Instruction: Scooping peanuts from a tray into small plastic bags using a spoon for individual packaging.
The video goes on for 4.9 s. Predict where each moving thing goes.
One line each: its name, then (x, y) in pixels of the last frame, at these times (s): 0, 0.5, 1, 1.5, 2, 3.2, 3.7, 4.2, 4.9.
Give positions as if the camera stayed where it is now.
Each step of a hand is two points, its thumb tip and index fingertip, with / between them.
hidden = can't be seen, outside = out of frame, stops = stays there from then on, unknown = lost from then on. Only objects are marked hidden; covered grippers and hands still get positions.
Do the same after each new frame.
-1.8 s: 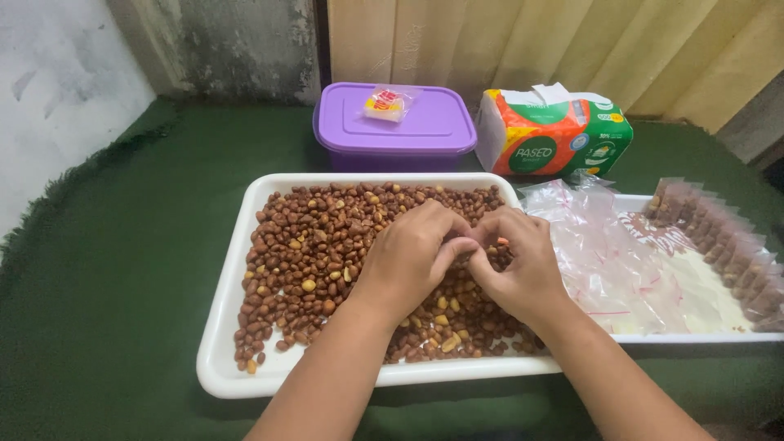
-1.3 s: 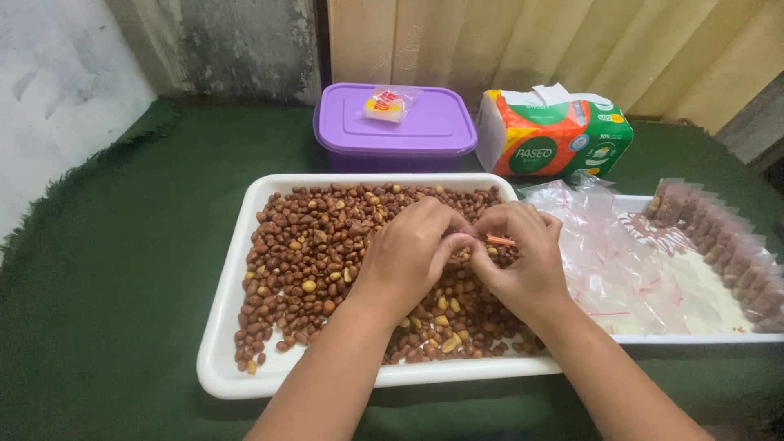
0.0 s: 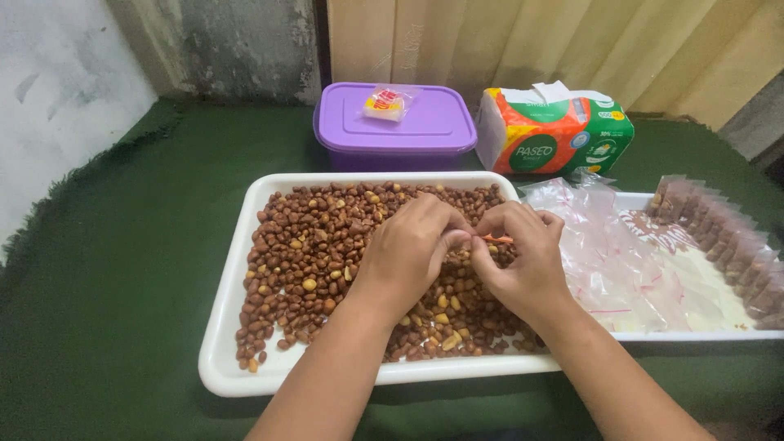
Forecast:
small clear plastic zip bag: (473, 234) (474, 231) (465, 218) (465, 227) (465, 226) (461, 223) (466, 224) (466, 234) (465, 221)
left hand: (467, 237)/(460, 232) (466, 231)/(459, 227) (456, 215)/(447, 212) (454, 218)/(448, 218) (460, 219)/(455, 214) (466, 242)/(465, 197) (452, 240)/(462, 209) (452, 251)/(459, 216) (455, 235)/(459, 206)
right hand: (475, 241)/(479, 238) (485, 230)/(485, 230) (489, 220)/(471, 210) (478, 223)/(475, 222) (481, 223)/(479, 224) (470, 234)/(465, 224) (462, 236)/(459, 225) (466, 237)/(458, 225) (463, 232)/(464, 235)

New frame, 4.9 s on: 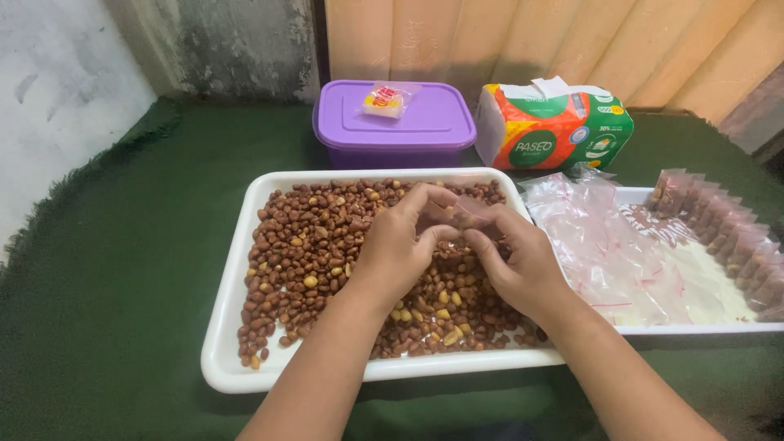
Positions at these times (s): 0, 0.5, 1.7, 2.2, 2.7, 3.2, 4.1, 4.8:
left hand: (455, 230)/(459, 201) (458, 231)/(459, 198) (465, 244)/(464, 212) (464, 231)/(457, 223) (467, 227)/(467, 220) (460, 233)/(467, 218) (471, 245)/(470, 224) (465, 239)/(464, 226)
right hand: (463, 227)/(464, 230) (462, 232)/(462, 234) (479, 223)/(474, 211) (468, 231)/(460, 215) (476, 232)/(474, 224) (473, 228)/(467, 216) (484, 218)/(477, 220) (473, 223)/(475, 210)

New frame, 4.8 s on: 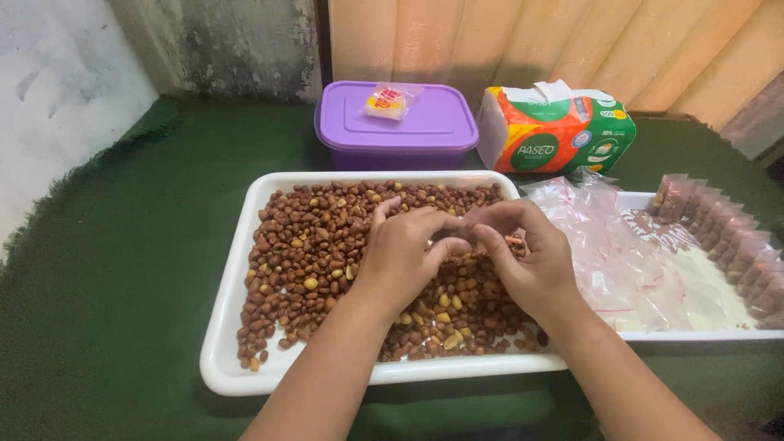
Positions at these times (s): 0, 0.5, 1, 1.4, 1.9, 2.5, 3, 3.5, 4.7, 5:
left hand: (466, 242)/(465, 229) (465, 246)/(467, 227) (468, 243)/(463, 223) (467, 245)/(470, 218) (453, 222)/(459, 216) (458, 226)/(460, 218) (466, 226)/(469, 220) (452, 220)/(453, 219) (465, 221)/(466, 220) (463, 218)/(464, 220)
right hand: (474, 226)/(477, 214) (481, 225)/(481, 221) (485, 224)/(482, 222) (474, 230)/(472, 223) (483, 223)/(480, 212) (479, 226)/(476, 224) (486, 222)/(482, 220) (489, 220)/(482, 218) (464, 235)/(461, 226) (460, 241)/(463, 223)

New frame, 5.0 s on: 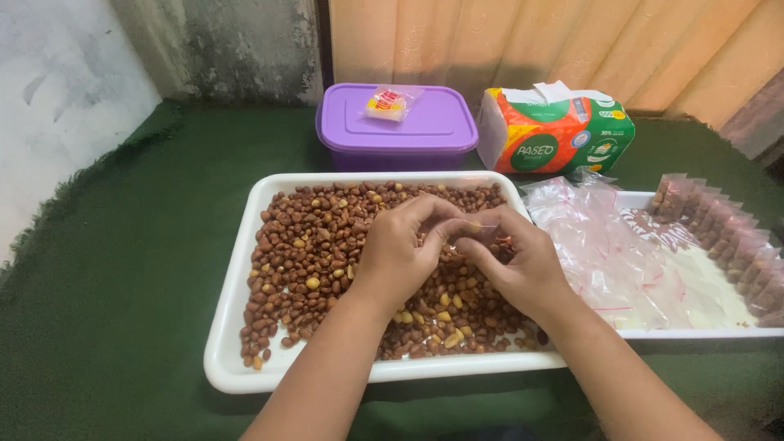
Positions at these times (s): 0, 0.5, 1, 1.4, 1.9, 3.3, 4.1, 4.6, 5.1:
small clear plastic zip bag: (477, 227) (478, 229) (472, 221) (468, 215) (468, 216) (475, 231) (451, 206) (453, 208) (471, 227)
left hand: (462, 219)/(464, 220) (466, 225)/(465, 223) (458, 214)/(456, 216) (451, 208)/(449, 213) (451, 208)/(448, 210) (465, 222)/(467, 227) (436, 197)/(434, 202) (440, 199)/(435, 205) (467, 222)/(466, 224)
right hand: (460, 241)/(463, 224) (461, 239)/(455, 231) (454, 235)/(458, 230) (457, 235)/(460, 227) (461, 233)/(461, 227) (461, 239)/(454, 231) (491, 214)/(497, 235) (515, 223)/(498, 204) (448, 241)/(449, 236)

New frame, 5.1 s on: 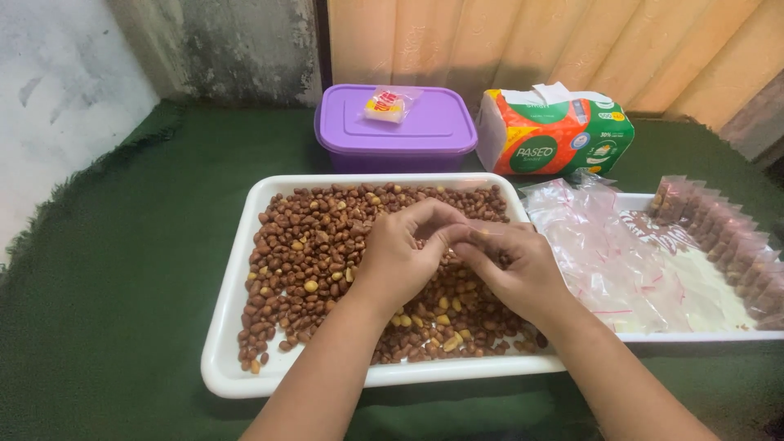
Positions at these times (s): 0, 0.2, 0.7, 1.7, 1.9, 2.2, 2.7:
left hand: (466, 225)/(466, 228) (470, 224)/(470, 227) (464, 218)/(461, 219) (472, 250)/(476, 218) (466, 249)/(472, 216) (463, 255)/(464, 215) (466, 251)/(465, 209)
right hand: (448, 244)/(449, 239) (462, 240)/(459, 247) (451, 241)/(468, 249) (472, 230)/(473, 230) (466, 235)/(468, 232) stops

